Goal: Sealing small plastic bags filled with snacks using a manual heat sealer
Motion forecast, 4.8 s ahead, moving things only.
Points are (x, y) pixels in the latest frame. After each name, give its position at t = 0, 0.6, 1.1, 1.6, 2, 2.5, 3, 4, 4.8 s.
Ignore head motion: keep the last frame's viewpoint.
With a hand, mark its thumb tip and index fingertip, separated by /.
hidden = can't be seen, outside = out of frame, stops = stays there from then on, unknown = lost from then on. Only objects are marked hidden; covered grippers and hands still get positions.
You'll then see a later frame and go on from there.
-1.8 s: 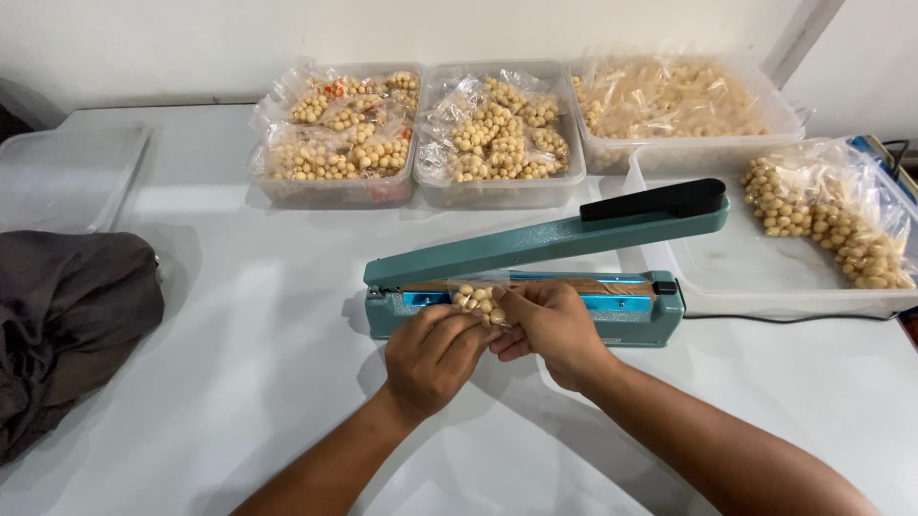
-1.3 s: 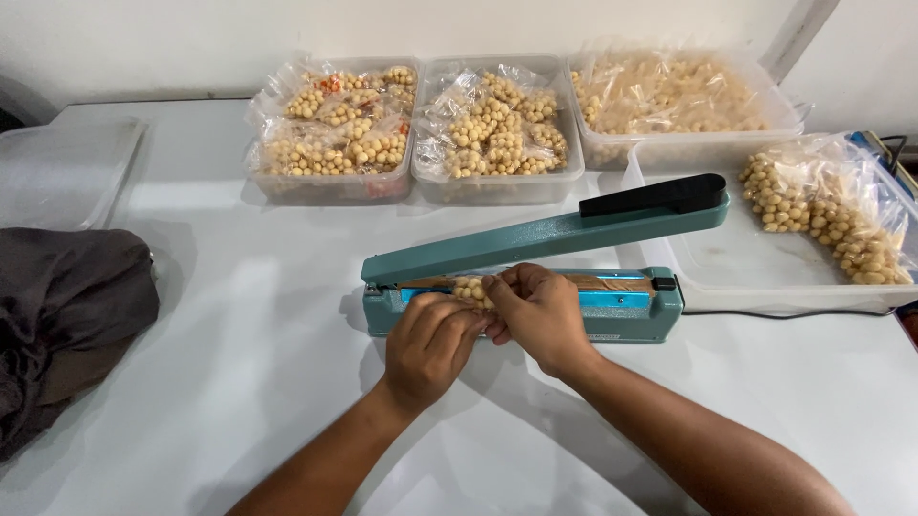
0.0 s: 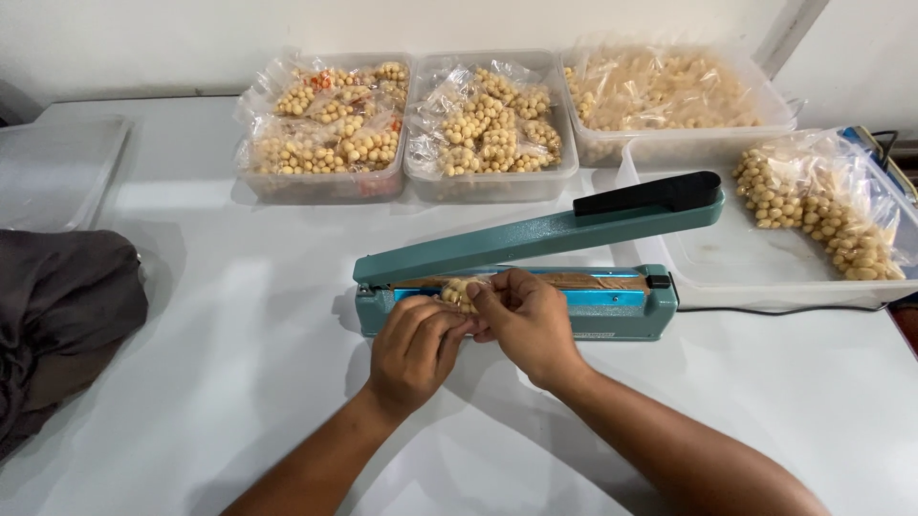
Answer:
small clear bag of round snacks: (462, 292) (463, 296) (452, 292) (484, 315) (488, 320) (488, 322) (486, 329) stops
left hand: (473, 319)/(462, 320) (475, 326)/(464, 330) (461, 325)/(451, 328) (458, 331)/(430, 331) (474, 336)/(469, 323) (483, 346)/(474, 322) (489, 340)/(482, 323) (483, 348)/(479, 330) (487, 353)/(484, 331)
right hand: (471, 283)/(477, 296) (477, 294)/(483, 297) (444, 288)/(453, 292) (488, 340)/(487, 309) (498, 351)/(497, 316) (504, 331)/(504, 320) (496, 343)/(497, 325) stops

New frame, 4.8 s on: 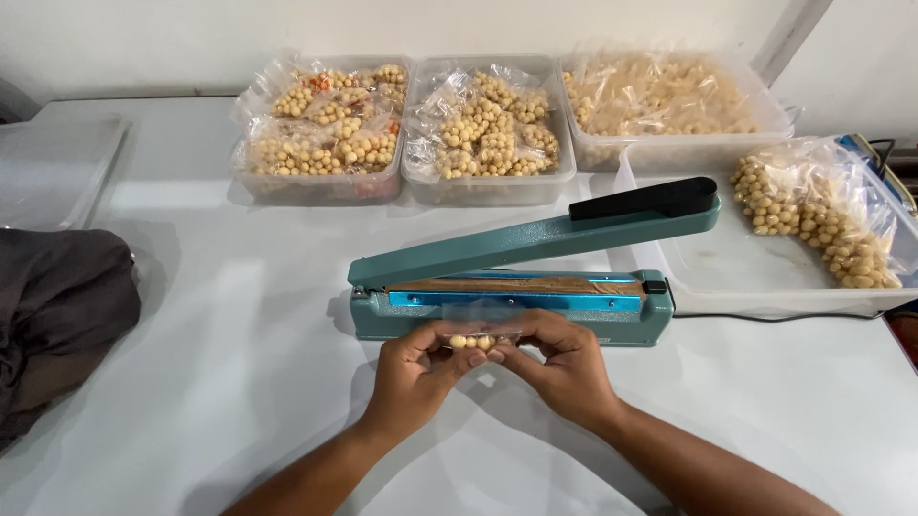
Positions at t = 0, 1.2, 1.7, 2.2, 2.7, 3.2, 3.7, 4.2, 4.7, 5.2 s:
small clear bag of round snacks: (476, 335) (469, 354) (486, 347) (485, 360) (483, 363) (483, 343) (481, 351) (479, 348) (482, 341) (475, 320)
left hand: (480, 356)/(477, 334) (453, 332)/(460, 323) (470, 344)/(467, 318) (484, 350)/(479, 334) (480, 343)/(480, 340) (465, 326)/(464, 324) (468, 339)/(469, 334) (469, 330)/(467, 331) (483, 354)/(471, 324) (472, 347)/(466, 328)
right hand: (492, 353)/(490, 335) (481, 368)/(482, 340) (505, 329)/(498, 328) (488, 346)/(489, 340) (486, 348)/(490, 346) (503, 330)/(501, 332) (488, 344)/(491, 337) (499, 339)/(498, 339) (507, 326)/(503, 334) (532, 315)/(509, 326)

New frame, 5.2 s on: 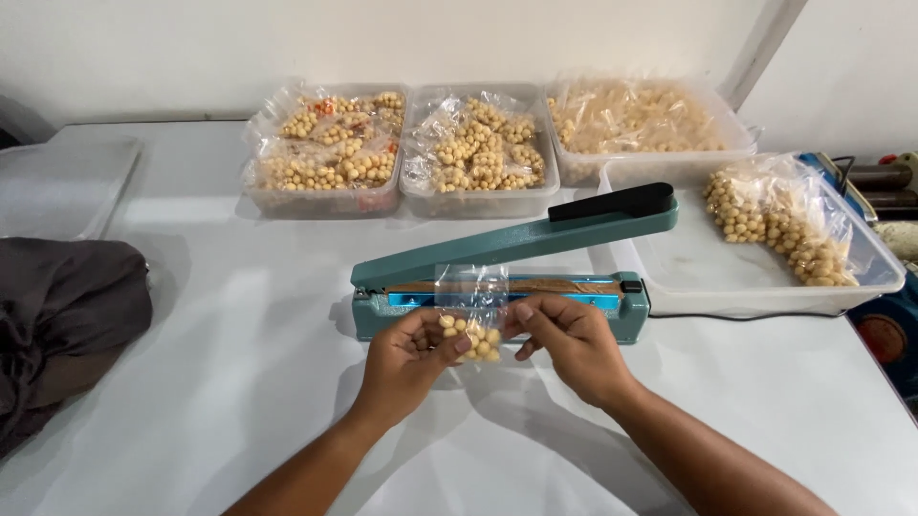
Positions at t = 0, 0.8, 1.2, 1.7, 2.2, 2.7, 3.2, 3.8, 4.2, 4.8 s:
small clear bag of round snacks: (470, 324) (474, 327) (467, 305) (474, 145) (485, 150) stops
small clear bag of round snacks: hidden hidden hidden hidden hidden (737, 215) (760, 219) (619, 408) (493, 336) (501, 341)
left hand: (467, 339)/(461, 323) (479, 345)/(475, 345) (472, 335)/(454, 295) (479, 126)/(422, 75) (566, 383)/(567, 365) (555, 394)/(561, 364) (555, 390)/(561, 359) (564, 436)/(572, 348) (510, 372)/(491, 326) (513, 381)/(496, 332)
right hand: (521, 308)/(500, 319) (490, 349)/(490, 341) (538, 351)/(528, 330) (625, 343)/(613, 329) (714, 300)/(705, 296) (730, 203)/(760, 205) (781, 194)/(780, 191) (632, 367)/(629, 368) (515, 374)/(521, 339) (522, 382)/(525, 338)

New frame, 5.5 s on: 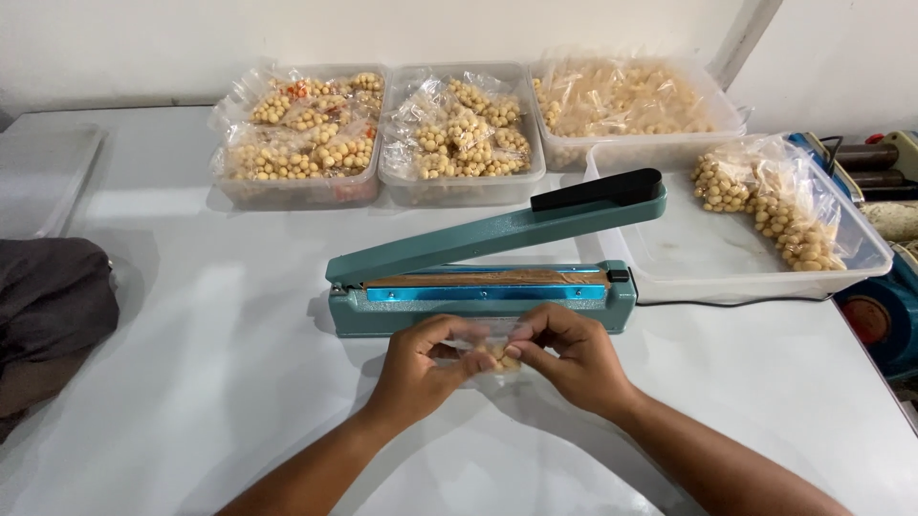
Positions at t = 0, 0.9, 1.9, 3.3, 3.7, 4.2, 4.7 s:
small clear bag of round snacks: (498, 355) (488, 339) (486, 338) (482, 343) (474, 326) (470, 330) (452, 310)
left hand: (494, 361)/(488, 336) (468, 327)/(477, 317) (469, 329)/(471, 322) (446, 309)/(456, 323) (488, 371)/(459, 319) (488, 361)/(482, 343) (472, 327)/(463, 338)
right hand: (510, 348)/(517, 344) (519, 327)/(512, 322) (517, 326)/(509, 319) (520, 310)/(511, 325) (514, 285)/(507, 302) (508, 273)/(500, 292) (536, 273)/(545, 261)

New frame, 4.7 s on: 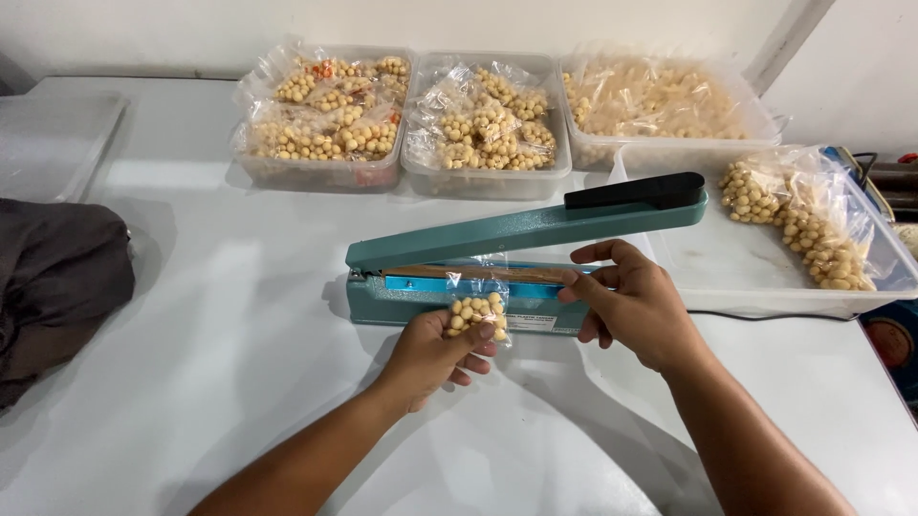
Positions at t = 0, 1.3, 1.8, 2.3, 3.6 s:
small clear bag of round snacks: (476, 305) (458, 296) stops
teal heat sealer arm with black handle: (532, 224) (532, 224) (532, 224) (532, 224) (522, 257)
left hand: (497, 324)/(485, 335) (480, 320)/(470, 321) (479, 315)/(471, 315) stops
right hand: (569, 274)/(576, 262) (585, 318)/(623, 195) (577, 331)/(616, 219) (578, 327)/(615, 226) (575, 330)/(612, 240)

